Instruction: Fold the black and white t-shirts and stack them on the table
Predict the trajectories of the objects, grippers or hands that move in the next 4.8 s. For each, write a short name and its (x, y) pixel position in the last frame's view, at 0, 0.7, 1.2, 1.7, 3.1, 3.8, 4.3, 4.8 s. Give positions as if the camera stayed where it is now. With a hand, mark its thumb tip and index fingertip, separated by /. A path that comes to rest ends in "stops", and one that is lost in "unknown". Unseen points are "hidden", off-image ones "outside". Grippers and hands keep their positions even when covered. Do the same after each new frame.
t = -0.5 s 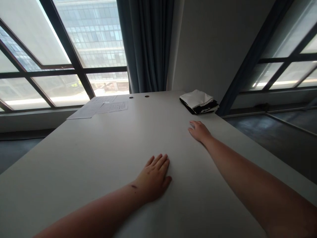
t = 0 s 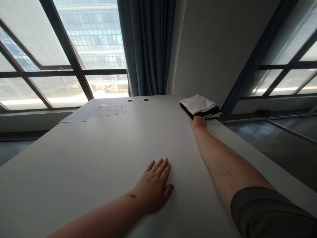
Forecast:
white t-shirt: (198, 104) (191, 111) (159, 154) (160, 158) (148, 174) (121, 166) (100, 171) (97, 181)
black t-shirt: (206, 113) (203, 122) (193, 186) (182, 217) hidden hidden hidden hidden
left hand: (174, 186)/(172, 165) (165, 173)/(166, 158) (149, 159)/(142, 141) (150, 167)/(144, 147) (129, 168)/(130, 153) (102, 163)/(103, 161) (127, 171)/(127, 156) (122, 166)/(126, 160)
right hand: (192, 120)/(195, 120) (184, 129)/(185, 129) (147, 187)/(149, 187) (183, 155)/(178, 148) (174, 165)/(171, 165) (179, 166)/(170, 160) (159, 186)/(148, 179) (158, 184)/(154, 181)

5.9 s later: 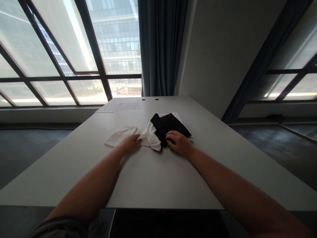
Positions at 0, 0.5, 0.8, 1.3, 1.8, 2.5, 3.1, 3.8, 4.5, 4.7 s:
white t-shirt: (136, 135) (132, 131) (121, 126) (130, 136) (119, 128) (123, 128) (107, 124) (102, 127) stops
black t-shirt: (168, 126) (168, 126) (168, 126) (168, 126) (168, 126) (168, 126) (168, 126) (150, 132) (146, 127) (137, 126)
left hand: (141, 140)/(142, 141) (127, 125)/(129, 121) (111, 120)/(118, 122) (135, 142)/(134, 128) (115, 129)/(115, 122) (123, 135)/(122, 129) (116, 129)/(112, 121) (127, 129)/(123, 120) (129, 127)/(129, 119) unknown
right hand: (168, 141)/(165, 140) (168, 140)/(165, 140) (168, 140)/(166, 140) (168, 140)/(165, 140) (168, 140)/(166, 140) (168, 140)/(165, 140) (166, 140)/(162, 136) (165, 138)/(163, 137) (172, 132)/(172, 131) (164, 140)/(162, 137)

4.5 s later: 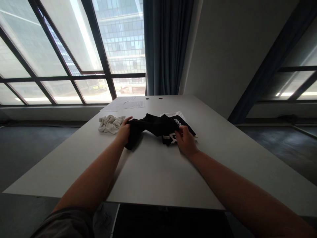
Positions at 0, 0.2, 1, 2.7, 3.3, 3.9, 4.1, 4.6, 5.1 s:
black t-shirt: (150, 125) (142, 124) (112, 122) hidden (112, 119) stops
black t-shirt with yellow and white print: (178, 127) (176, 127) (175, 125) (167, 133) (162, 132) (164, 135) (167, 135) (166, 137) (161, 133)
right hand: (176, 131)/(176, 130) (167, 139)/(166, 136) (180, 129)/(179, 128) (169, 133)/(171, 137) (160, 148)/(160, 137) (179, 129)/(179, 130) (183, 127)/(181, 127) (179, 128)/(180, 125) unknown

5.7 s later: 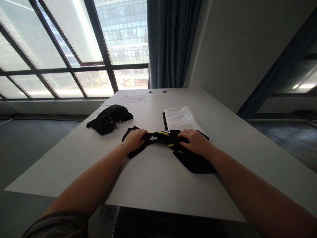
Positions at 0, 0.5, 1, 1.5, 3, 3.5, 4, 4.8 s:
black t-shirt with yellow and white print: (164, 139) (135, 148) (118, 102) (126, 110) (131, 108) stops
white t-shirt: (181, 120) (181, 120) (181, 120) (184, 118) (160, 136) (161, 124) (163, 127) (162, 128)
left hand: (146, 140)/(149, 135) (133, 118)/(133, 114) (105, 110)/(104, 105) (131, 121)/(129, 116) (147, 122)/(143, 127) unknown
right hand: (180, 143)/(177, 140) (176, 148)/(171, 145) (182, 138)/(181, 132) (189, 127)/(187, 128) (163, 134)/(159, 128) (204, 103)/(210, 104) (197, 108)/(195, 106) (173, 135)/(172, 136)

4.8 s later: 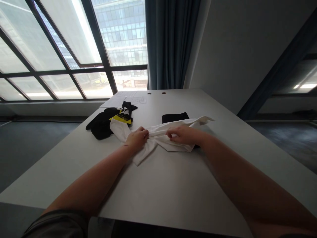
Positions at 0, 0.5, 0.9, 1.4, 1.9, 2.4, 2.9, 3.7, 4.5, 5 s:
white t-shirt: (159, 135) (137, 128) (122, 124) (107, 120) (95, 121) stops
black t-shirt with red print: (177, 118) (177, 118) (177, 118) (177, 118) (180, 130) (176, 131) (177, 145) (178, 144) (171, 144) (169, 143)
right hand: (172, 140)/(171, 142) (169, 129)/(166, 129) (176, 143)/(172, 135) (175, 147)/(167, 134) (182, 131)/(180, 132) (180, 109)/(181, 110) (188, 119)/(188, 120) (190, 117)/(187, 118) (175, 120)/(172, 122) (178, 124)/(176, 126)

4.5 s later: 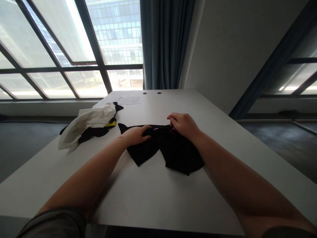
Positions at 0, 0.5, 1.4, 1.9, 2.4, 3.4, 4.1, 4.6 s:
black t-shirt with red print: (165, 144) (163, 143) (132, 100) (98, 106) (91, 101) (86, 107) stops
left hand: (150, 138)/(151, 129) (151, 135)/(152, 131) (122, 89)/(121, 86) (99, 109)/(94, 107) (94, 111)/(67, 102) (94, 119)/(80, 110) (144, 140)/(144, 132) (148, 144)/(151, 136)
right hand: (169, 120)/(166, 122) (173, 124)/(170, 126) (173, 110)/(170, 105) (165, 129)/(163, 127) (166, 133)/(165, 128) (166, 134)/(164, 129) (166, 142)/(163, 135) (166, 146)/(162, 137)

